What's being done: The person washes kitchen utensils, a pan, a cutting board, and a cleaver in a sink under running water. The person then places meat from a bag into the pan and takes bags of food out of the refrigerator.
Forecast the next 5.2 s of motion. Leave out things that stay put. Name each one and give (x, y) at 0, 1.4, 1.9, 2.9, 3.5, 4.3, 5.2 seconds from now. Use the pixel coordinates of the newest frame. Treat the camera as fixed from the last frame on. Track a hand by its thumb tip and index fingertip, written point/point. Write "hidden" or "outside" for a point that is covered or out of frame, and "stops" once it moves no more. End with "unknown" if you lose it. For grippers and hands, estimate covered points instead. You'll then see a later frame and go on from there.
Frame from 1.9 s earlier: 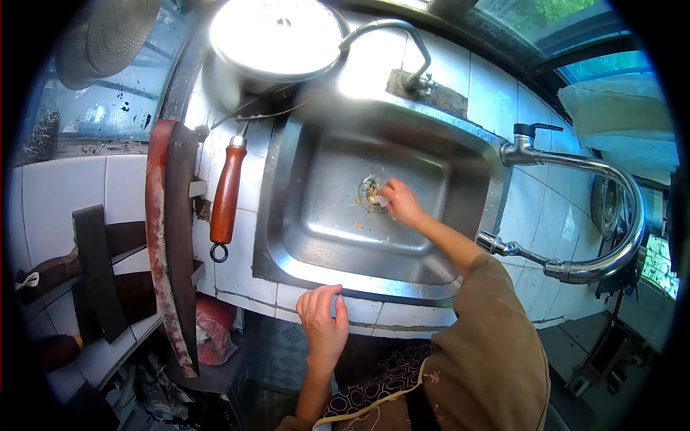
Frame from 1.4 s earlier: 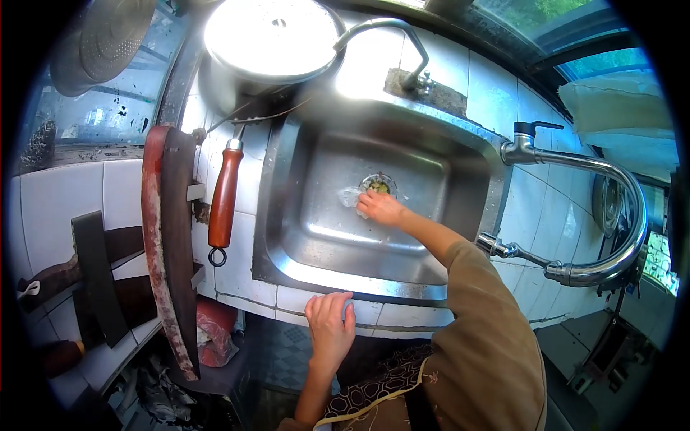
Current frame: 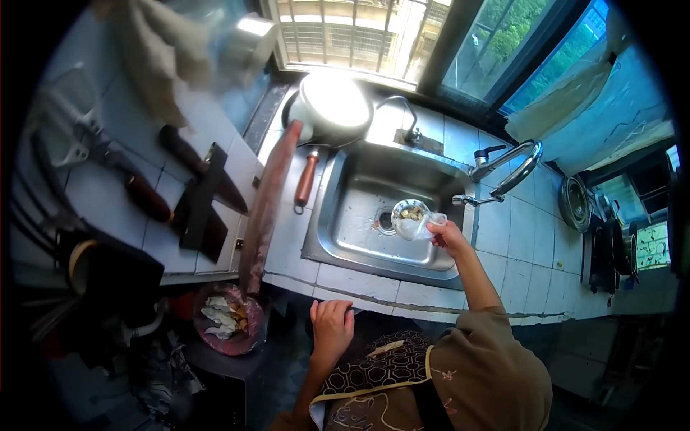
round metal sink strainer: (410, 215) hidden (305, 299) (390, 220) (387, 221) (387, 221) hidden
clear plastic scrap: (416, 226) (216, 314) (321, 307) (390, 230) (390, 226) (216, 330) hidden
reddish wooden cutting board with metal handle: (270, 205) (270, 205) (270, 205) (270, 205) (270, 205) (270, 205) (305, 231)
left hand: (351, 313)/(349, 305) (231, 395)/(224, 387) (256, 379)/(251, 368) (353, 310)/(348, 298) (304, 336)/(303, 323) (221, 383)/(217, 375) (255, 355)/(258, 334)
right hand: (427, 225)/(427, 228) (224, 324)/(229, 315) (332, 302)/(331, 302) (397, 229)/(401, 229) (395, 223)/(402, 229) (224, 350)/(221, 336) (345, 262)/(334, 247)

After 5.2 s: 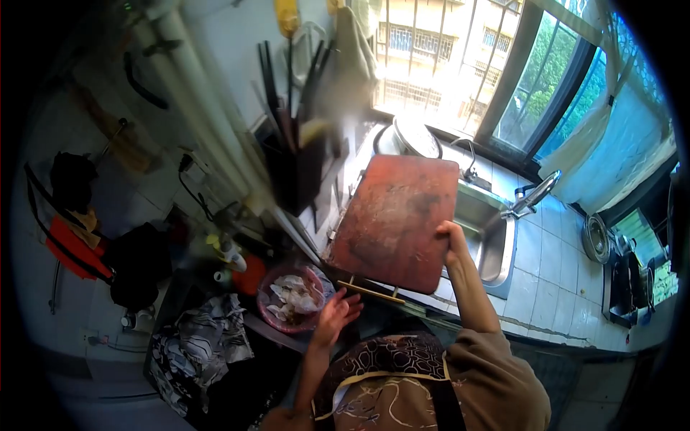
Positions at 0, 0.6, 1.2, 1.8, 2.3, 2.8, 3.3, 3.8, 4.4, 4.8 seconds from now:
reddish wooden cutting board with metal handle: (397, 221) (447, 239) (441, 251) (438, 233) (442, 258) (452, 256) stops
left hand: (346, 305)/(348, 291) (442, 289)/(442, 264) (465, 284)/(454, 267) (440, 217)/(440, 225) (446, 251)/(448, 254) (468, 235)/(471, 237) (446, 245)/(445, 234) (440, 243)/(438, 229) stops
right hand: (438, 229)/(429, 221) (497, 255)/(481, 240) (494, 246)/(478, 240) (487, 230)/(484, 234) (536, 185)/(532, 187) (528, 203)/(525, 204) (450, 225)/(453, 217) (448, 223)/(454, 219) (452, 229)/(455, 222) (439, 234)/(434, 226)

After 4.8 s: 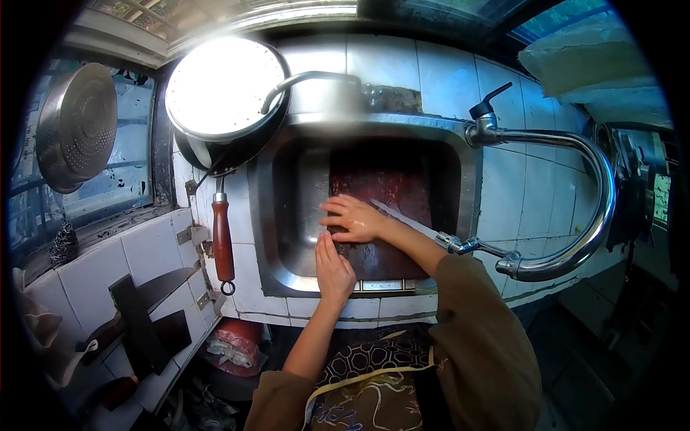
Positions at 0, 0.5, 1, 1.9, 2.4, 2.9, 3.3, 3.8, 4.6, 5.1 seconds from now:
left hand: (340, 256)/(327, 234) (341, 257)/(329, 234) (342, 256)/(333, 234) (413, 241)/(425, 225) (386, 224)/(385, 198) (389, 240)/(379, 215) (367, 262)/(347, 236) (359, 259)/(342, 234) (404, 214)/(410, 213) (359, 257)/(359, 242)
right hand: (337, 231)/(326, 216) (372, 251)/(383, 224) (376, 225)/(369, 205) (410, 227)/(418, 251) (396, 227)/(392, 245) (395, 219)/(402, 199) (336, 222)/(336, 197) (363, 250)/(359, 225) (488, 162)/(486, 164) (532, 96)/(519, 98)

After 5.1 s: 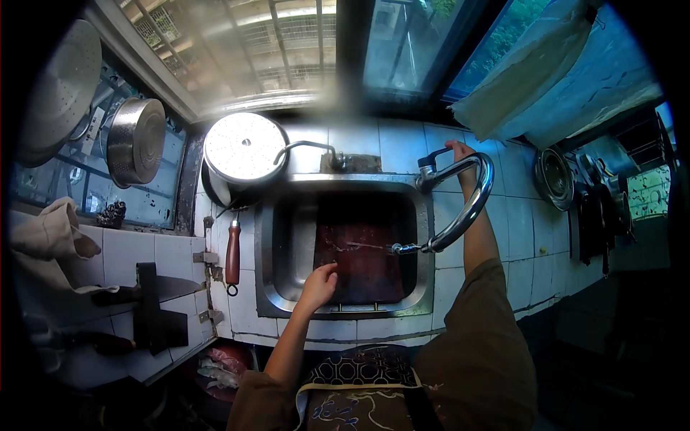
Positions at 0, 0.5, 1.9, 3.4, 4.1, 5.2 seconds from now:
reddish wooden cutting board with metal handle: (358, 254) (357, 256) (429, 325) (498, 283) stops
cleaver with wooden handle: (153, 331) (153, 331) (153, 331) (153, 331) hidden (102, 338)
left hand: (335, 274)/(335, 265) (320, 320)/(317, 310) (344, 354)/(349, 345) (272, 368)/(266, 359) (229, 370)/(226, 360) (226, 379)/(226, 365)
right hand: (458, 141)/(450, 146) (363, 315)/(362, 309) (420, 401)/(429, 397) (278, 351)/(274, 341) (122, 351)/(110, 339) unknown

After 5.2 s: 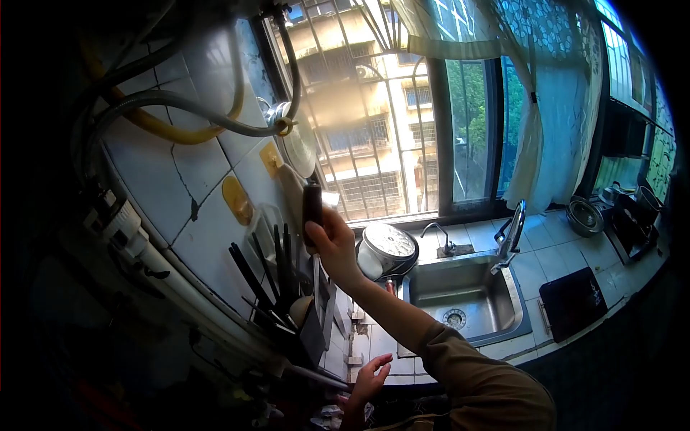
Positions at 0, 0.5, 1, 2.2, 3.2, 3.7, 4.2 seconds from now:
cleaver with wooden handle: (321, 275) (432, 315) (460, 307) (460, 292) (467, 278) (467, 275) (475, 273)
left hand: (389, 366)/(390, 356) (419, 323)/(435, 313) (467, 301)/(468, 300) (482, 299)/(478, 296) (474, 286)/(461, 286) unknown
right hand: (310, 229)/(313, 209) (455, 318)/(466, 295) (534, 245)/(532, 244) (470, 288)/(462, 281) (487, 288)/(489, 297) (491, 284)/(493, 291) (497, 279)/(501, 286)

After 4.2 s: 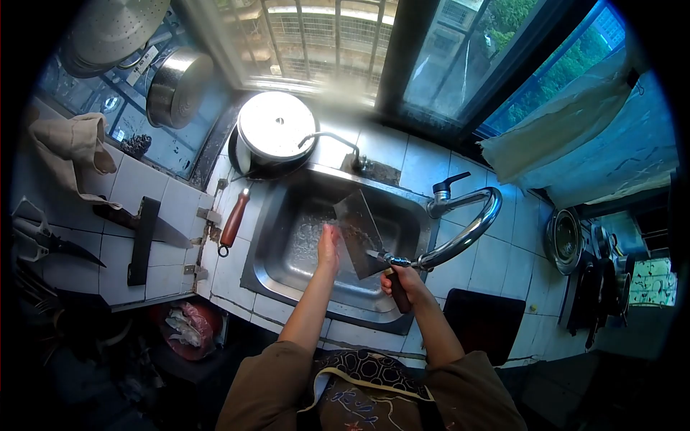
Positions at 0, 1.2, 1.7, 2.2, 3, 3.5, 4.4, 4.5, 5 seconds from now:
cleaver with wooden handle: (363, 237) (353, 246) (356, 278) (347, 344) (512, 355) (523, 362) hidden hidden hidden
left hand: (326, 225)/(334, 224) (364, 249)/(369, 252) (345, 275)/(347, 272) (336, 308)/(333, 297) (350, 368)/(348, 354) (511, 379)/(514, 373) (575, 397)/(576, 397) stops
right hand: (393, 260)/(388, 279) (373, 275)/(376, 265) (468, 184)/(464, 172) (376, 353)/(372, 327) (487, 359)/(494, 353) (490, 410)/(491, 407) outside outside outside

